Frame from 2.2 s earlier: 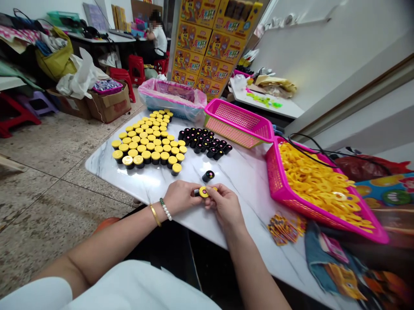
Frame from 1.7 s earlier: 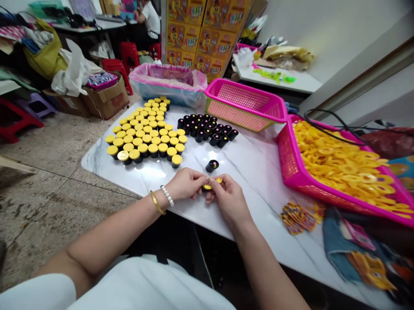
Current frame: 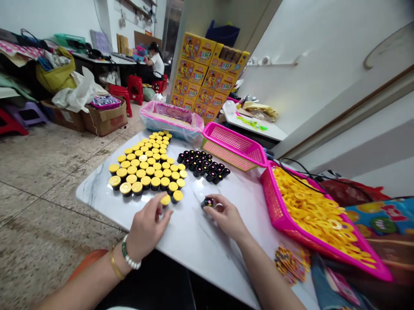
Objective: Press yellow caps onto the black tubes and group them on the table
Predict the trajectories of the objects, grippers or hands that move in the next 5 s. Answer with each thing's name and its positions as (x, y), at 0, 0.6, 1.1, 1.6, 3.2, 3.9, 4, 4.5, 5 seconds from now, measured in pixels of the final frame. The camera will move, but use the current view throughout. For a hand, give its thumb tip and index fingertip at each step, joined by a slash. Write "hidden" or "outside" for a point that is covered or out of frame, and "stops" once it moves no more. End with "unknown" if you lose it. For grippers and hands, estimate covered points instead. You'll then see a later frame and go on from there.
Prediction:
black tube: (208, 203) (204, 207) (207, 210) (201, 201) (207, 216) (207, 223) stops
handful of yellow caps: hidden hidden hidden hidden (247, 193) (221, 208) (228, 198) (223, 202) (223, 202)
left hand: (171, 212)/(170, 195) (202, 212)/(205, 207) (206, 215)/(207, 211) (205, 205)/(198, 200) (209, 223)/(207, 218) (205, 230)/(208, 225) (205, 233)/(206, 226) (206, 236)/(206, 222) unknown
right hand: (205, 206)/(206, 197) (275, 196)/(271, 191) (290, 196)/(304, 193) (285, 206)/(299, 190) (248, 198)/(250, 186) (215, 186)/(211, 182) (199, 192)/(196, 185) (189, 152)/(191, 153) (179, 144)/(183, 143)

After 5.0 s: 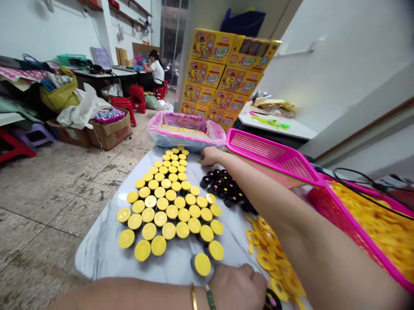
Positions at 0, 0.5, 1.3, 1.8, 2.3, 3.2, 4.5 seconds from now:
black tube: (272, 307) (272, 309) outside outside outside outside (203, 276)
yellow cap: hidden hidden outside outside outside outside (208, 272)
right hand: (198, 164)/(203, 162) (297, 289)/(286, 269) outside (280, 309)/outside (288, 308)/outside outside/(266, 308) (276, 217)/(277, 211)

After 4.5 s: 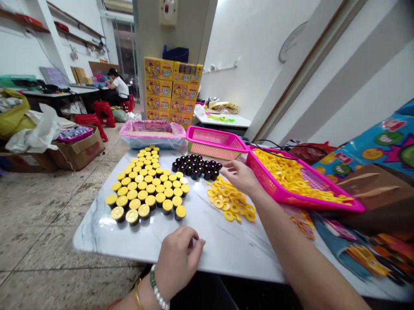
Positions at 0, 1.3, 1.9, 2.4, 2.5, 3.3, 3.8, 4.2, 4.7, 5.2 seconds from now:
handful of yellow caps: (230, 200) (230, 200) (241, 208) (236, 199) stops
black tube: hidden hidden hidden (218, 177) (218, 185) (212, 217) (227, 252) (218, 225) (235, 259) (215, 235)
yellow cap: hidden hidden hidden hidden hidden hidden (232, 226) (236, 221) (240, 226) (222, 231)
left hand: (200, 243)/(199, 247) (222, 226)/(223, 223) (216, 222)/(221, 214) (214, 217)/(216, 205) (213, 215)/(211, 197) (212, 223)/(213, 217) (229, 259)/(221, 246) (223, 234)/(218, 225) (239, 272)/(235, 256) (228, 241)/(217, 237)
right hand: (219, 174)/(220, 170) (225, 152)/(222, 159) (220, 197)/(219, 191) (220, 179)/(219, 176) (220, 188)/(218, 184) (226, 201)/(226, 207) (231, 221)/(236, 233) (237, 218)/(236, 217) (242, 216)/(239, 217) (220, 222)/(220, 227)

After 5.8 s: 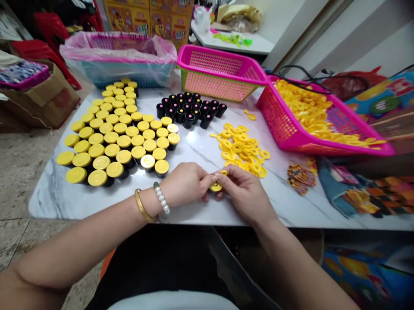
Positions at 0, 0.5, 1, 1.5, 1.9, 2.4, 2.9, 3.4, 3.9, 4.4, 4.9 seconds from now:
black tube: (212, 189) (207, 185) (210, 190) (177, 155) stops
yellow cap: (216, 185) (214, 183) (212, 185) (179, 149) stops
black tube: hidden hidden hidden hidden (204, 122) (208, 175) (206, 176) (205, 177) (202, 178) (208, 182) (202, 176)
yellow cap: hidden hidden hidden hidden hidden hidden (257, 152) (220, 178) (206, 176) stops
left hand: (218, 180)/(213, 198) (219, 192)/(212, 184) (217, 193)/(206, 182) (214, 189)/(215, 182) (209, 187)/(207, 179) (206, 183)/(207, 173) (205, 183)/(204, 176) (206, 182)/(204, 179) (204, 182)/(203, 181) (212, 171)/(208, 187) (211, 186)/(211, 185)
right hand: (215, 176)/(215, 183) (226, 172)/(217, 178) (209, 191)/(206, 174) (184, 161)/(183, 148) (205, 121)/(210, 118) (215, 180)/(218, 168) (250, 153)/(248, 157) (220, 176)/(221, 166) (203, 171)/(210, 172) (205, 171)/(212, 171) (207, 173)/(213, 173)

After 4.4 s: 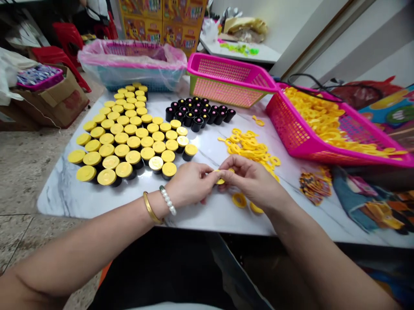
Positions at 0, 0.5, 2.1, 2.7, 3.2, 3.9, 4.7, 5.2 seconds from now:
black tube: (217, 183) (210, 177) hidden (209, 172) (210, 177) (209, 183) (197, 182) (175, 174)
yellow cap: (220, 180) (219, 178) (230, 180) (230, 175) (219, 176) (215, 185) (199, 179) (176, 168)
left hand: (222, 172)/(217, 189) (220, 187)/(220, 187) unknown
right hand: (215, 172)/(221, 173) (218, 173)/(223, 174) (225, 178)/(224, 175) (237, 178)/(232, 166) (230, 202)/(220, 181) (234, 186)/(226, 186) (200, 166)/(204, 171) (217, 126)/(220, 129)

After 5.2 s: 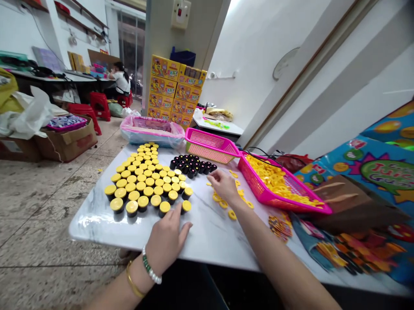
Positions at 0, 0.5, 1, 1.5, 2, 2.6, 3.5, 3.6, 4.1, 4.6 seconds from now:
black tube: hidden (209, 169) (197, 229) (197, 232) (195, 234) (195, 235) (196, 236) (196, 236) (199, 235) (196, 238)
yellow cap: hidden hidden hidden (215, 233) (201, 235) stops
left hand: (186, 224)/(182, 204) (188, 231)/(186, 213) (200, 236)/(201, 223) (202, 241)/(199, 223) (201, 238)/(199, 235) (201, 239)/(197, 238) (203, 242)/(198, 238) (203, 242)/(197, 239) (201, 225)/(201, 241) (204, 241)/(202, 229)
right hand: (208, 178)/(209, 180) (209, 176)/(210, 173) (222, 224)/(221, 213) (218, 239)/(214, 228) (204, 229)/(207, 232) (198, 225)/(204, 228) (199, 227)/(203, 228) (198, 227)/(203, 228) (197, 225)/(203, 228) (210, 221)/(208, 225)

